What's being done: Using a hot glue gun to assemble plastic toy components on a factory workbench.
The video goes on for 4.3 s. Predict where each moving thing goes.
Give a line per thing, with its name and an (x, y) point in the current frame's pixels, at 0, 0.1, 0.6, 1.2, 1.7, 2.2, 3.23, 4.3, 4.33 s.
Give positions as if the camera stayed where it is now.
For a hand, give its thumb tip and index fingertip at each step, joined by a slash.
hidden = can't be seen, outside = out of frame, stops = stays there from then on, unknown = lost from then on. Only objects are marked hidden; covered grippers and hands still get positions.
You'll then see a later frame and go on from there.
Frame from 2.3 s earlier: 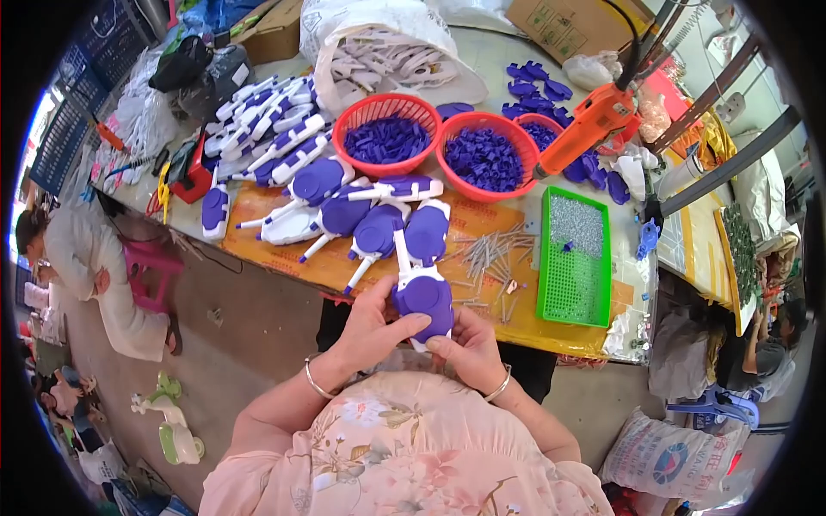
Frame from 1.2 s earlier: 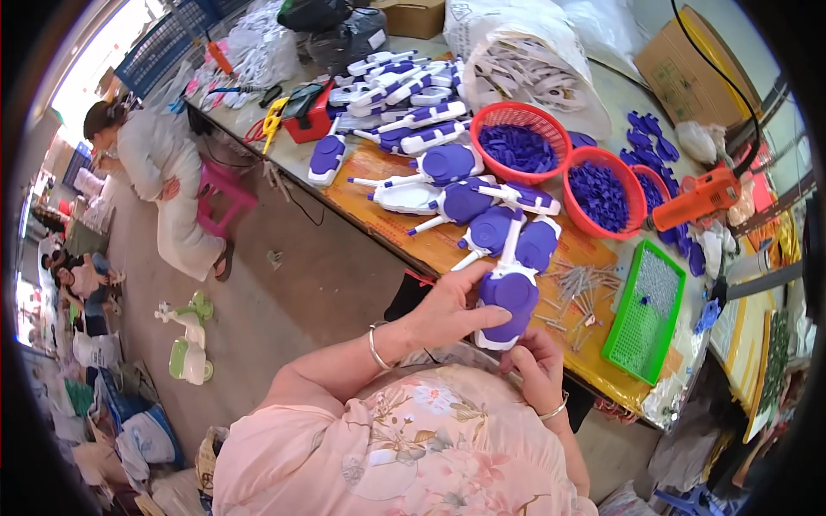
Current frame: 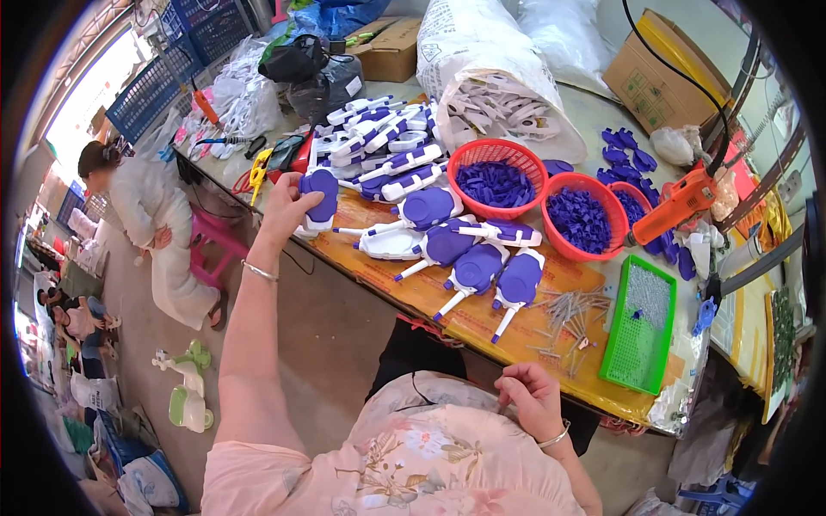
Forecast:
purple and white toy walkie-talkie: (320, 196) (323, 191) (339, 203) (343, 206) (343, 206) (343, 206) (343, 206) hidden hidden
left hand: (319, 194)/(307, 178) (324, 189)/(313, 175) (335, 198)/(330, 184) (337, 211)/(329, 200) (444, 314)/(445, 307) (621, 277)/(636, 267) unknown
right hand: (505, 380)/(504, 374) (505, 381)/(503, 376) (507, 377)/(506, 371) (500, 377)/(499, 371) (541, 382)/(534, 384) (610, 352)/(600, 352) unknown

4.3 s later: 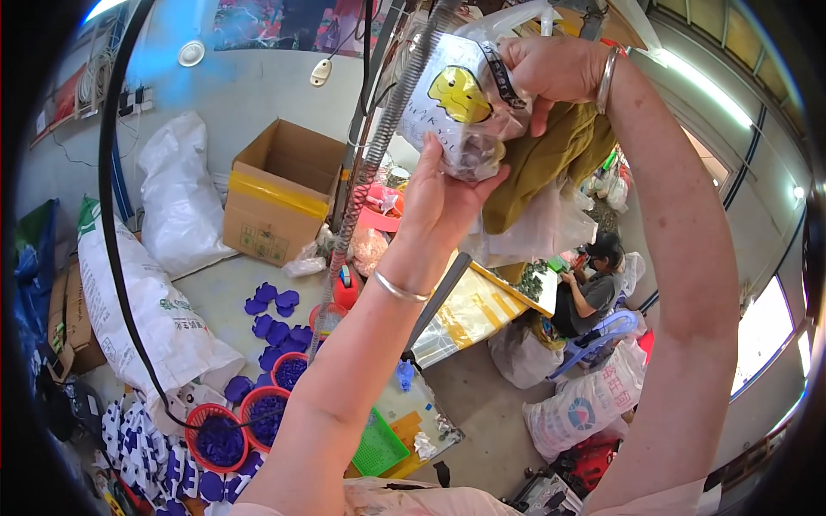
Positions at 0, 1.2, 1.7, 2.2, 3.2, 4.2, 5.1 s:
smiley-face plastic bag: (465, 101) (458, 88) (468, 109) (471, 116) (472, 127) hidden (470, 140)
tortoiseshell eyeglasses: hidden hidden hidden hidden (601, 87) (350, 482) outside
right hand: (496, 92)/(482, 102) (516, 112)/(505, 104) (523, 97)/(512, 106) (535, 107)/(534, 112) (699, 72)/(686, 52) (357, 475)/(357, 478) (343, 326)/(345, 328)

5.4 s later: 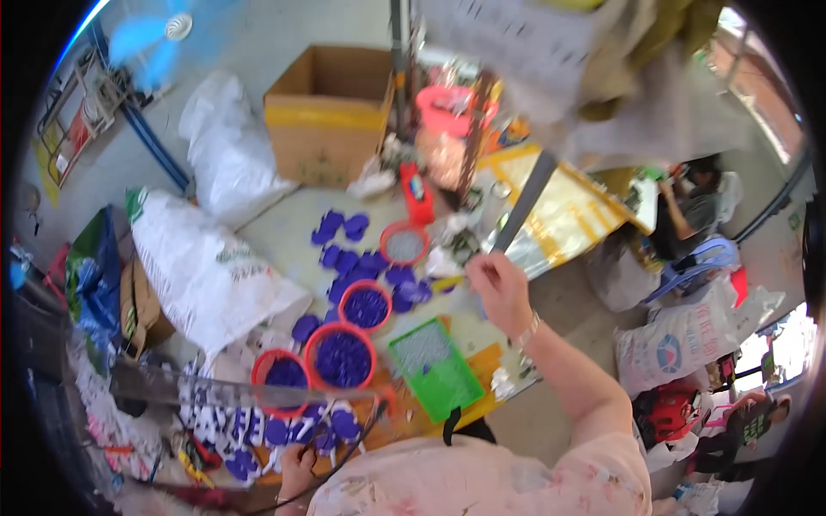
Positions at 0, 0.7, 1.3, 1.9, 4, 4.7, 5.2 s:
tortoiseshell eyeglasses: (309, 489) (314, 418) (326, 433) (365, 425) outside hidden hidden
left hand: (312, 451)/(311, 457) (315, 425)/(313, 420) (315, 437)/(315, 439) (354, 433)/(354, 428) outside unknown

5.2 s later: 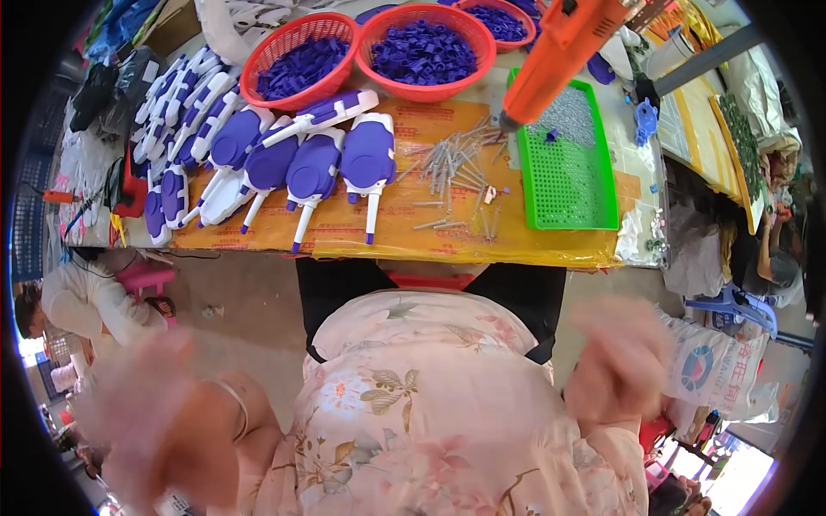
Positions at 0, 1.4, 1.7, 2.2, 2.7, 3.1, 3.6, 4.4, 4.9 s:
left hand: outside/(161, 484) (322, 354)/(321, 365) (306, 313)/(308, 310) (308, 285)/(306, 279) (300, 310)/(296, 313) (326, 311)/(328, 314) (343, 283)/(339, 292) (345, 256)/(340, 249) (309, 334)/(300, 335)
right hand: (583, 333)/(586, 321) (526, 339)/(528, 340) (548, 294)/(548, 281) (553, 313)/(551, 317) (521, 288)/(520, 286) (468, 305)/(462, 290) (479, 275)/(476, 280) (460, 270)/(467, 261) (495, 322)/(490, 318)

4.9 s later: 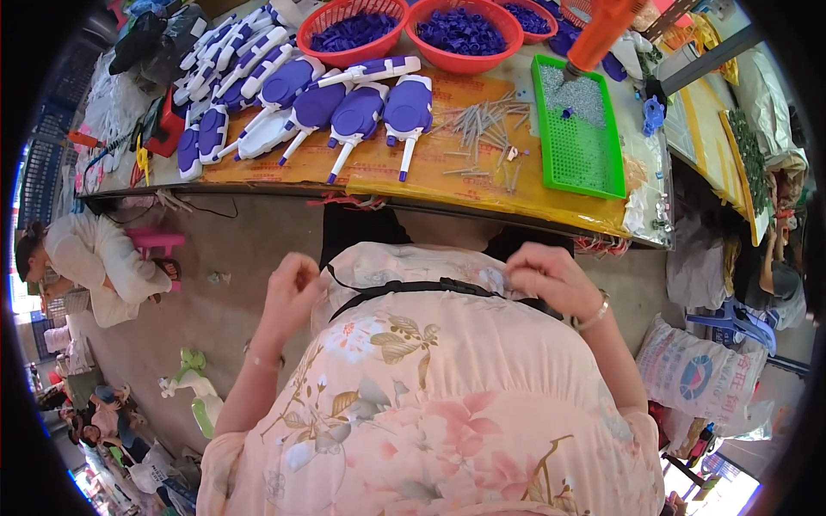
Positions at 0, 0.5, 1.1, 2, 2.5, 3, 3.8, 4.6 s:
purple and white toy walkie-talkie: (409, 106) (409, 106) (409, 106) (423, 130) (467, 170) (479, 176) (461, 154) (430, 149)
left hand: (325, 280)/(315, 281) (349, 312)/(340, 305) (363, 203)/(357, 193) (390, 161)/(394, 130) (423, 201)/(430, 157) (422, 206)/(430, 166) (435, 180)/(415, 129) (431, 146)/(419, 117)
right hand: (514, 279)/(509, 277) (500, 289)/(489, 283) (484, 242)/(480, 235) (485, 182)/(491, 151) (484, 195)/(498, 160) (488, 204)/(519, 178) (479, 179)/(471, 177) (558, 118)/(570, 98)

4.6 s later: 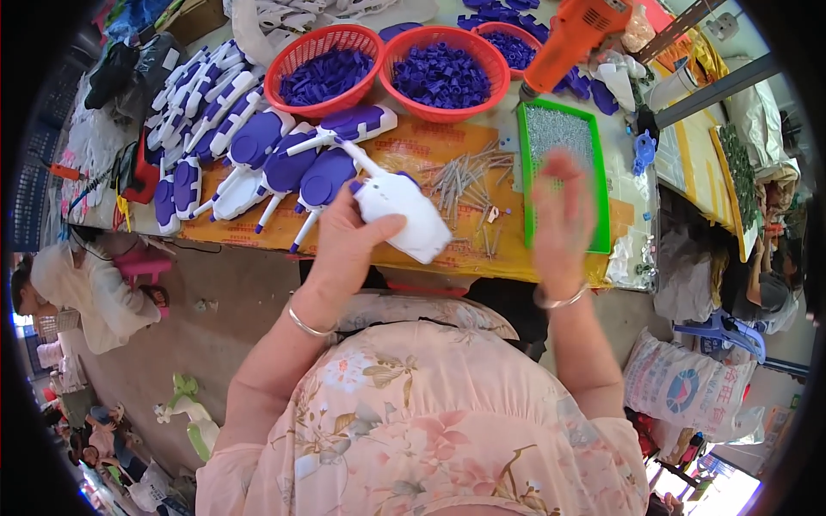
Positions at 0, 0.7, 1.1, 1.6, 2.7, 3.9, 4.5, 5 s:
purple and white toy walkie-talkie: (401, 217) (408, 226) (480, 220) (444, 227) (460, 234) (503, 219) stops
orange electric screwdriver: (576, 36) (608, 72) (631, 126) (630, 159) (608, 144) (632, 195) (659, 219) (628, 218)
left hand: (402, 217)/(390, 180) (406, 212)/(401, 199) (481, 206)/(475, 197) (434, 213)/(416, 194) (459, 259)/(473, 211) (541, 198)/(560, 157) (588, 278)/(655, 200) (568, 271)/(606, 208)
right hand: (537, 182)/(551, 155) (559, 94)/(570, 70) (582, 156)/(589, 115) (600, 208)/(567, 136) (559, 199)/(548, 144) (646, 254)/(558, 186) (679, 292)/(635, 190) (674, 279)/(582, 202)

